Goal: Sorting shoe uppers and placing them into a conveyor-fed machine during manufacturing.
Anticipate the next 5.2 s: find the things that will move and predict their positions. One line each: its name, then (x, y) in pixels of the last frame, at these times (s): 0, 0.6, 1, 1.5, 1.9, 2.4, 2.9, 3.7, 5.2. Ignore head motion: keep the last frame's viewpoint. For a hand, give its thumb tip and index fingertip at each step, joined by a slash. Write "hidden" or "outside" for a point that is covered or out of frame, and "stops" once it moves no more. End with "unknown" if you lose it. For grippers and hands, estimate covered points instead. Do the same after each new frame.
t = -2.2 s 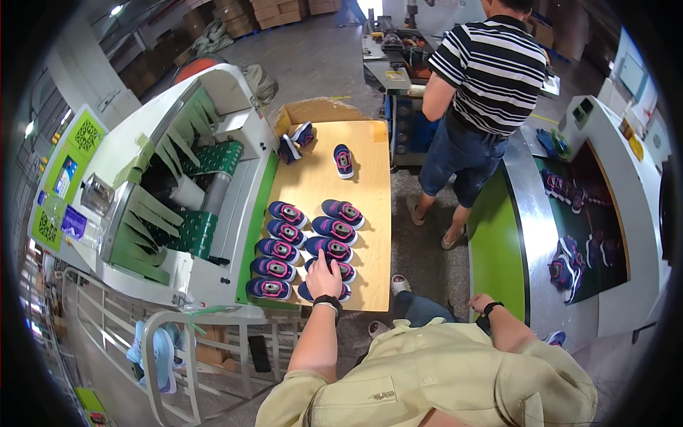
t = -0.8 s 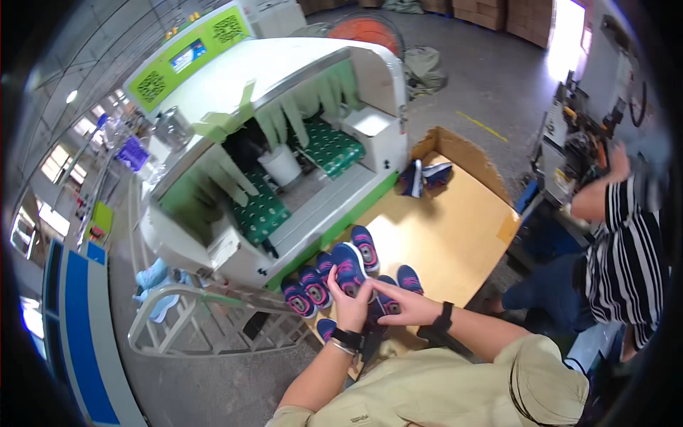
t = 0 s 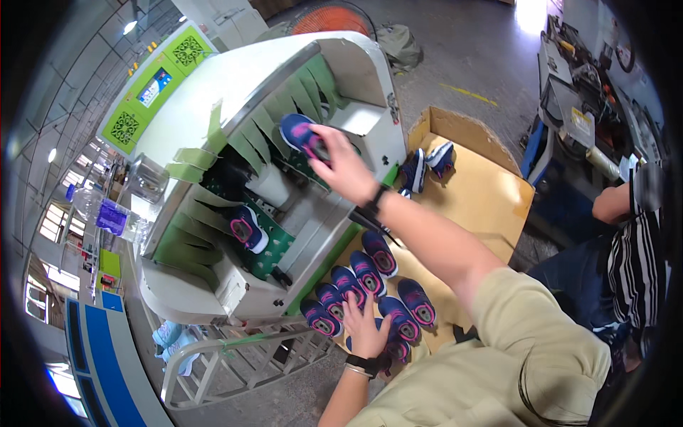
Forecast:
navy and pink sneaker: (303, 137) (286, 148) (286, 148) (286, 148) (286, 148) hidden hidden hidden hidden
navy and pink sneaker: hidden (414, 235) (422, 240) (315, 285) (241, 243) (251, 226) (251, 226) (251, 226) hidden
navy and pink sneaker: (379, 252) (379, 252) (379, 252) (365, 278) (380, 250) (298, 153) stops
navy and pink sneaker: (413, 171) (413, 171) (413, 171) (413, 171) (413, 171) (413, 171) (413, 171) (413, 171) (385, 219)
left hand: (390, 317)/(370, 293) (399, 348)/(378, 331) (400, 344)/(380, 328) (341, 283)/(308, 274) (252, 235)/(226, 246) (400, 334)/(381, 313) (401, 343)/(383, 318) (402, 343)/(385, 317) (392, 322)/(357, 298)
right hand: (314, 161)/(315, 125) (410, 251)/(409, 226) (407, 240)/(422, 225) (363, 273)/(356, 247) (383, 256)/(383, 233) (320, 189)/(319, 152) (401, 314)/(396, 297) (401, 305)/(399, 289) (392, 234)/(399, 211)

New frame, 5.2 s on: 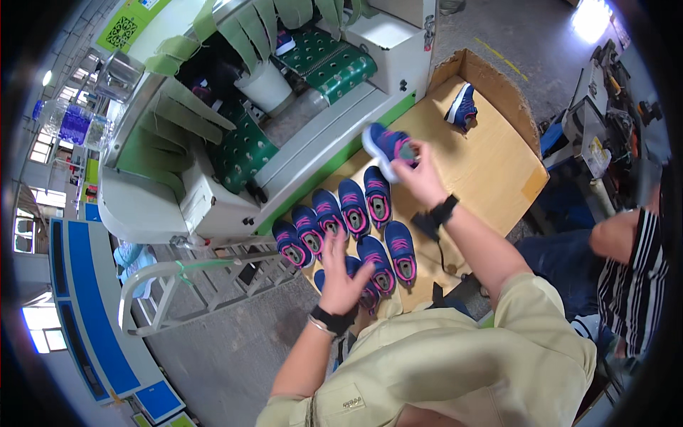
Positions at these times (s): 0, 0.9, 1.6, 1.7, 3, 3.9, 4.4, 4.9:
navy and pink sneaker: (377, 195) (325, 34) (295, 53) (295, 53) (295, 53) hidden hidden hidden
navy and pink sneaker: (388, 151) (240, 121) (240, 121) (240, 121) hidden hidden hidden hidden
navy and pink sneaker: (461, 108) (461, 108) (461, 108) (461, 108) (461, 108) (425, 171) (412, 247) (399, 251)
navy and pink sneaker: hidden (481, 142) (487, 150) (492, 156) (218, 135) stops
navy and pink sneaker: (400, 253) (400, 253) (400, 253) (400, 253) (373, 133) (284, 57) stops
left hand: (370, 269)/(337, 233) (259, 140)/(213, 135) (285, 213)/(264, 192) (293, 223)/(273, 201) (262, 165)/(217, 162) (376, 293)/(363, 268) (373, 288)/(361, 263) (377, 287)/(363, 261)
right hand: (391, 168)/(405, 145) (332, 71)/(334, 36) (452, 161)/(475, 147) (457, 162)/(483, 151) (393, 154)/(408, 111) (419, 154)/(423, 153) (408, 254)/(416, 224) (430, 209)/(434, 177)

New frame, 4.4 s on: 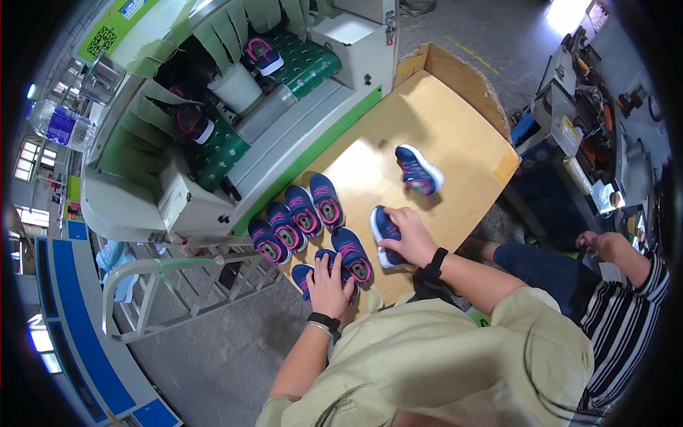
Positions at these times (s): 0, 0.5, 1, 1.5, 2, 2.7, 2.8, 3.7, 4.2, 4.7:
navy and pink sneaker: (386, 235) (373, 238) (373, 238) (370, 236) (286, 41) (259, 49) stops
navy and pink sneaker: (419, 170) (420, 177) (406, 199) (183, 147) (180, 127) stops
navy and pink sneaker: hidden hidden hidden hidden hidden (420, 94) (420, 94) (425, 119) (254, 199) (176, 138)
navy and pink sneaker: (326, 200) (326, 200) (326, 200) (326, 200) (326, 200) (326, 200) (326, 200) (326, 200) (329, 197) (334, 156)
left hand: (352, 279)/(337, 255) (355, 279)/(339, 253) (363, 255)/(332, 226) (217, 145)/(178, 144) (338, 251)/(314, 220) (350, 277)/(335, 259) (349, 275)/(336, 258) (353, 273)/(340, 254) (260, 206)/(249, 185) (246, 173)/(202, 166)
right hand: (383, 242)/(389, 212) (402, 198)/(405, 167) (397, 217)/(412, 182) (375, 260)/(373, 227) (296, 74)/(300, 29) (388, 262)/(378, 240) (387, 259)/(378, 236) (426, 132)/(437, 135) (324, 216)/(326, 176) (345, 170)/(355, 135)

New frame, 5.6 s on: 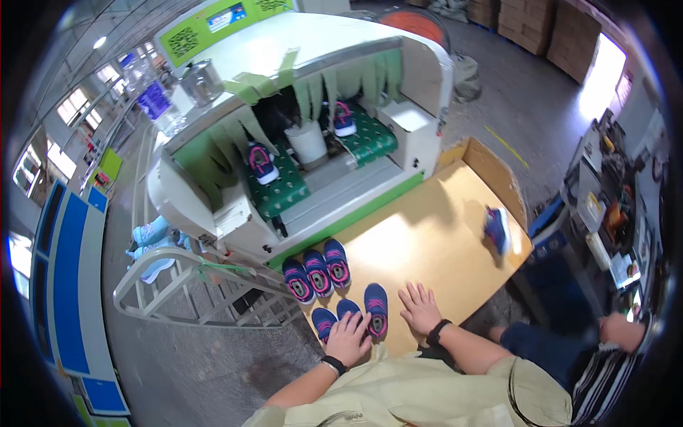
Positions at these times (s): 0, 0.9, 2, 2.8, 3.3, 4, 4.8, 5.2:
navy and pink sneaker: (496, 231) (449, 223) (259, 176) (262, 162) (262, 162) (262, 162) hidden hidden
navy and pink sneaker: (376, 311) (376, 311) (367, 308) (338, 126) (338, 126) (338, 126) hidden hidden
navy and pink sneaker: hidden hidden hidden (430, 193) (419, 240) (380, 319) stops
left hand: (370, 338)/(369, 314) (366, 338)/(366, 316) (272, 183)/(242, 176) (365, 333)/(362, 316) (366, 331)/(362, 314) (368, 327)/(372, 300) (375, 316)/(377, 288) (382, 312)/(383, 285)
right hand: (402, 313)/(401, 292) (456, 226)/(469, 218) (368, 332)/(369, 295) (354, 161)/(367, 134) (422, 256)/(431, 236) (401, 358)/(415, 343) outside outside

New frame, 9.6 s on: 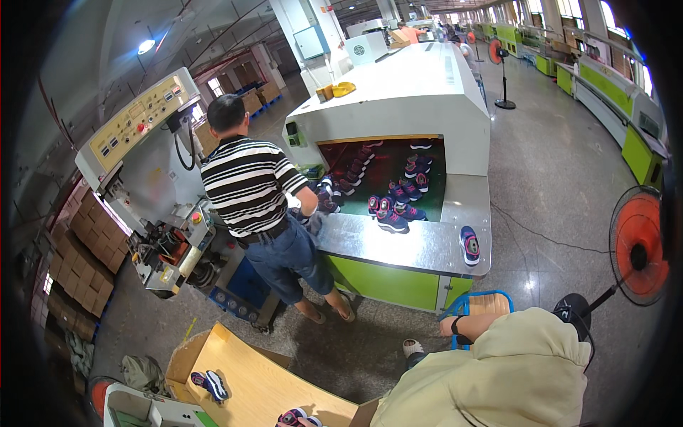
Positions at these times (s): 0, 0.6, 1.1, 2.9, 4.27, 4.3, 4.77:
right hand: (441, 335)/(445, 334) (439, 335)/(444, 334) (439, 335)/(444, 333) (438, 338)/(443, 336) (430, 345)/(434, 341) stops

